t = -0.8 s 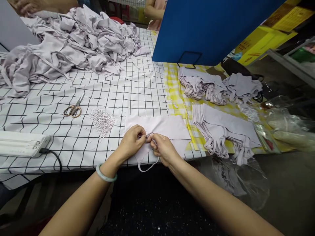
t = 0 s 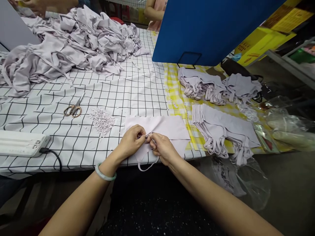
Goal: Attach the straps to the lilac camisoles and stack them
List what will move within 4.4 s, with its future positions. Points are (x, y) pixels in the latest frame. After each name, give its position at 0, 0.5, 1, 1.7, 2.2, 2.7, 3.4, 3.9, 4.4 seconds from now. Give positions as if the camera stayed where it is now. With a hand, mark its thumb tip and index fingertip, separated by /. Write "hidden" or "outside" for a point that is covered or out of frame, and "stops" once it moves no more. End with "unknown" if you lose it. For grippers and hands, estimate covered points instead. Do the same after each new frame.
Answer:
lilac camisole: (158, 130) (157, 130) (156, 132) (155, 130) (241, 165) (216, 119) (214, 122) (217, 126) (228, 126)
left hand: (144, 135)/(145, 138) (143, 136)/(145, 138) (135, 135)/(141, 132) (126, 123)/(127, 121) (255, 157)/(236, 144) unknown
right hand: (150, 137)/(149, 141) (147, 142)/(147, 148) (175, 155)/(172, 150) (186, 120)/(187, 115) outside (291, 118)/(275, 120) (249, 118)/(248, 111) (253, 120)/(252, 114) (231, 135)/(225, 143)

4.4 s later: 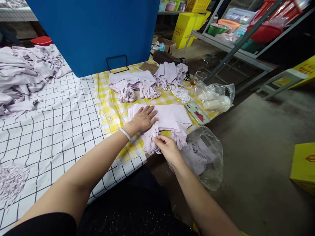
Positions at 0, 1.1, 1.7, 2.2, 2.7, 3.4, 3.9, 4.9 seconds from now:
lilac camisole: hidden (11, 111) (41, 143) outside (77, 185) (74, 160) (88, 150) (14, 231)
lilac camisole: hidden hidden hidden hidden hidden (41, 97) (54, 101) (80, 165)
left hand: (157, 119)/(156, 111) (34, 146)/(44, 137) (33, 145)/(24, 145) (75, 180)/(80, 178) (50, 180)/(50, 178) (46, 131)/(49, 130) (94, 161)/(98, 151) (76, 160)/(74, 162)
right hand: (152, 137)/(155, 143) (36, 123)/(31, 123) (76, 153)/(73, 157) (91, 229)/(102, 228) (102, 148)/(106, 138) (66, 114)/(65, 107) (56, 94)/(60, 92) (111, 156)/(99, 146)

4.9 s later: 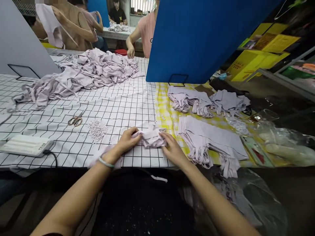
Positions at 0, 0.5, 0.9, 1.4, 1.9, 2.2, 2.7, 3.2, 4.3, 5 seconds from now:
lilac camisole: (102, 156) (104, 161) (138, 151) (131, 106) (134, 108) stops
lilac camisole: (151, 137) (152, 138) (147, 142) (139, 147) (143, 129) (146, 146) (148, 145) (154, 164) (144, 145) (149, 150)
left hand: (143, 133)/(140, 134) (141, 133)/(139, 134) (138, 134)/(134, 132) (131, 146)/(134, 143) (126, 132)/(126, 129) (130, 143)/(128, 140) (148, 143)/(149, 140) (119, 149)/(117, 147) (171, 148)/(173, 135) (129, 183)/(126, 180)
right hand: (165, 143)/(160, 132) (110, 181)/(116, 173) (140, 155)/(141, 158) (140, 104)/(138, 97) (170, 128)/(164, 125) (168, 145)/(167, 142) (166, 124)/(169, 125) unknown

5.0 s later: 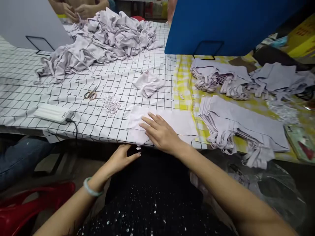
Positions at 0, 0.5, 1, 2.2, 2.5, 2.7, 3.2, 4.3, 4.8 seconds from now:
lilac camisole: (162, 126) (163, 127) (161, 127) (160, 129) (160, 130) (159, 127) (157, 130) (155, 122) (158, 123)
left hand: (139, 155)/(137, 153) (114, 181)/(116, 184) (136, 149)/(136, 147) (135, 152)/(138, 151) (137, 154)/(143, 148) (136, 156)/(142, 150) (127, 177)/(136, 179) (139, 139)/(142, 139) (139, 153)/(142, 156)
right hand: (148, 134)/(141, 126) (137, 129)/(133, 117) (145, 159)/(141, 159) (143, 130)/(137, 123) (144, 133)/(139, 122) (144, 133)/(140, 122) (140, 152)/(132, 144) (150, 117)/(146, 120) (140, 157)/(141, 168)

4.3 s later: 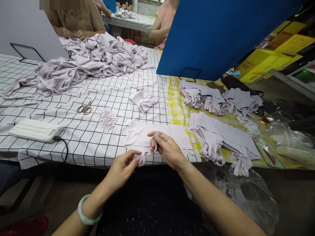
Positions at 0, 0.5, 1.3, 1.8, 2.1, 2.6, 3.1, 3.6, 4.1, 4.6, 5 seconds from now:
lilac camisole: (157, 138) (158, 139) (159, 139) (159, 139) (162, 140) (162, 141) stops
left hand: (141, 157)/(143, 156) (142, 173)/(145, 175) (146, 174)/(147, 175) (150, 172)/(149, 175) (145, 174)/(147, 177) (144, 179)/(144, 179) (142, 171)/(142, 171) (146, 167)/(143, 170) (148, 165)/(146, 167) (151, 165)/(148, 168) (147, 164)/(147, 168)
right hand: (154, 134)/(148, 137) (142, 176)/(144, 189) (146, 175)/(144, 180) (147, 175)/(144, 177) (144, 176)/(143, 185) (141, 178)/(143, 191) (144, 174)/(145, 186) (147, 172)/(148, 184) (149, 170)/(147, 172) (150, 165)/(153, 167) (152, 163)/(153, 164)

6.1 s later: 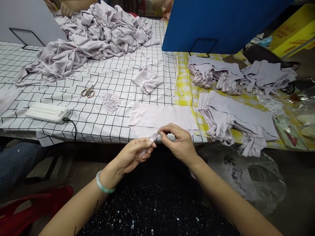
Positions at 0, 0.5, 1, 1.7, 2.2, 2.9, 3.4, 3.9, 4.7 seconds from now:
left hand: (152, 142)/(155, 146) (155, 138)/(155, 139) (153, 136)/(150, 139) (155, 139)/(152, 142) (156, 142)/(155, 145) (154, 146)/(157, 146) (152, 147)/(158, 148) (153, 141)/(152, 146) (153, 140)/(151, 144)
right hand: (161, 132)/(158, 134) (160, 134)/(156, 135) (157, 138)/(155, 137) (156, 137)/(159, 139) (158, 139)/(155, 140) (156, 145)/(155, 144) (155, 146)/(156, 145) (156, 142)/(155, 144) (153, 141)/(155, 144)

